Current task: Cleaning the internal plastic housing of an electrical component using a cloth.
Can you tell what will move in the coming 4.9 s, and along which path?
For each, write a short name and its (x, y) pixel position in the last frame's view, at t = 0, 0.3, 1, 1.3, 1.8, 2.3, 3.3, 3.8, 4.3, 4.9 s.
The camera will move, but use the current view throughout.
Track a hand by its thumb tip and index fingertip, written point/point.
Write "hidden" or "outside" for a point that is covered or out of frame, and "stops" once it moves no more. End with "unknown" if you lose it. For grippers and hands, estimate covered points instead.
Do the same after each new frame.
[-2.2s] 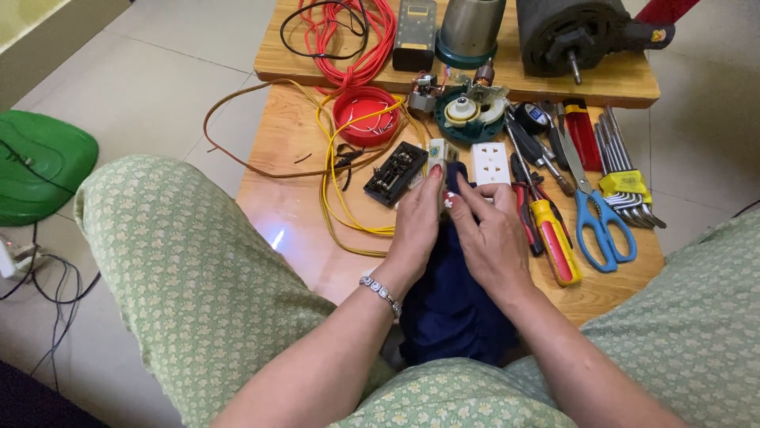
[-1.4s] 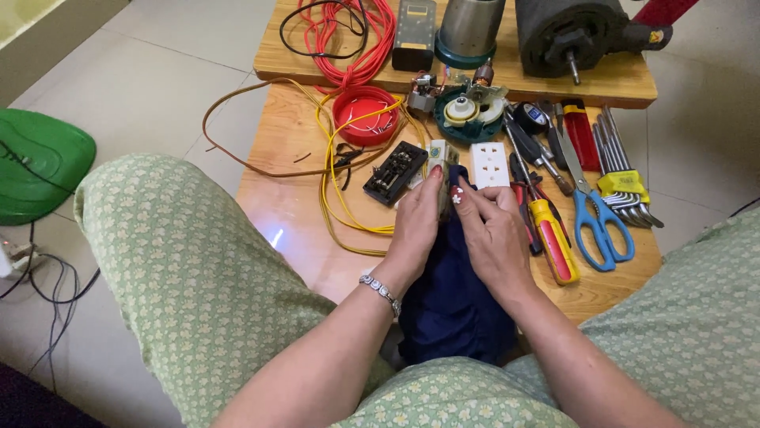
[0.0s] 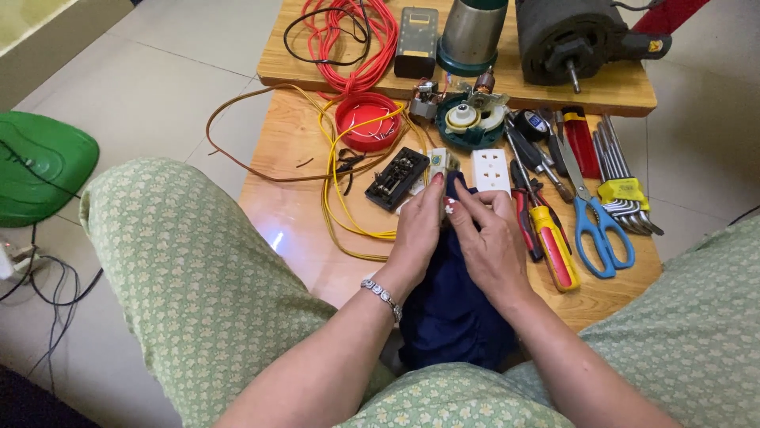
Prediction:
beige plastic socket housing: (443, 176) (444, 176) (442, 182) (444, 185) (444, 176) (443, 181) (443, 176) (444, 189) (450, 190) (453, 189)
navy blue cloth: (452, 296) (452, 296) (451, 295) (452, 294) (453, 297) (453, 294) (454, 295) (460, 287) (458, 290) (466, 278)
left hand: (442, 181)/(457, 201) (441, 180)/(456, 201) (442, 179)/(458, 199) (444, 178)/(458, 199) (441, 180)/(456, 195) (443, 179)/(459, 198) (441, 180)/(457, 197) (426, 170)/(430, 170) (439, 175)/(440, 169) (436, 175)/(441, 170)
right hand: (450, 206)/(455, 181) (447, 205)/(454, 181) (458, 204)/(459, 185) (461, 201)/(460, 188) (446, 204)/(454, 181) (456, 201)/(456, 183) (447, 203)/(450, 179) (482, 191)/(484, 176) (471, 201)/(474, 182) (528, 182)/(531, 173)

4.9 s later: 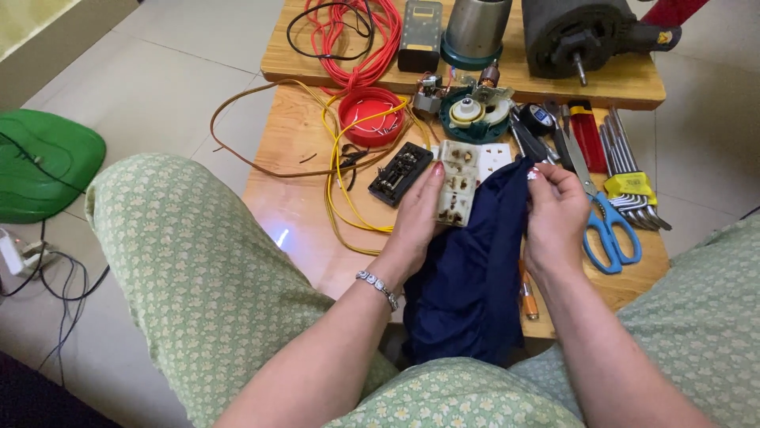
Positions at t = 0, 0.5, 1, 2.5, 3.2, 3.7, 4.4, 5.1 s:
beige plastic socket housing: (456, 183) (448, 204) (460, 173) (421, 174) (417, 174) (416, 177) (413, 170) (414, 171)
navy blue cloth: (469, 273) (464, 275) (463, 280) (457, 288) stops
left hand: (439, 169)/(443, 164) (453, 176)/(450, 183) (436, 145)/(434, 147) (463, 181)/(445, 184) (449, 170)/(436, 182) (444, 160)/(432, 177) (442, 154)/(427, 169) (441, 148)/(428, 163)
right hand: (532, 176)/(535, 167) (489, 184)/(496, 169) (498, 187)/(495, 175) (472, 202)/(474, 197) (458, 206)/(461, 200) (471, 188)/(472, 184) (454, 201)/(459, 197) (459, 191)/(463, 188)

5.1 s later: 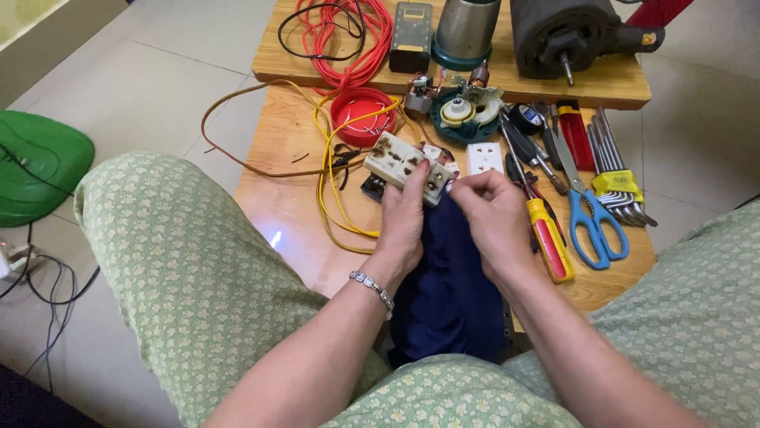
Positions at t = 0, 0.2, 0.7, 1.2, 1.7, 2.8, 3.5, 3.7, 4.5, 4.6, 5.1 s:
beige plastic socket housing: (407, 168) (407, 168) (414, 168) (413, 157) (418, 165) (424, 171) (438, 168) (440, 170) (443, 173) (442, 173) (433, 170)
left hand: (433, 145)/(421, 161) (427, 154)/(418, 164) (433, 160)/(428, 160) (378, 134)/(424, 137) (399, 117)/(420, 141) (393, 155)/(440, 157) (423, 146)/(436, 157) (429, 153)/(438, 159) (429, 155)/(437, 156) (430, 151)/(437, 158) (415, 147)/(428, 158)
right hand: (452, 188)/(456, 185) (453, 189)/(455, 186) (469, 177)/(470, 170) (453, 192)/(456, 183) (451, 195)/(451, 185) (456, 194)/(458, 186) (464, 190)/(461, 183) (458, 193)/(458, 188) (468, 187)/(466, 186) (466, 188)/(465, 186) (447, 205)/(454, 185)

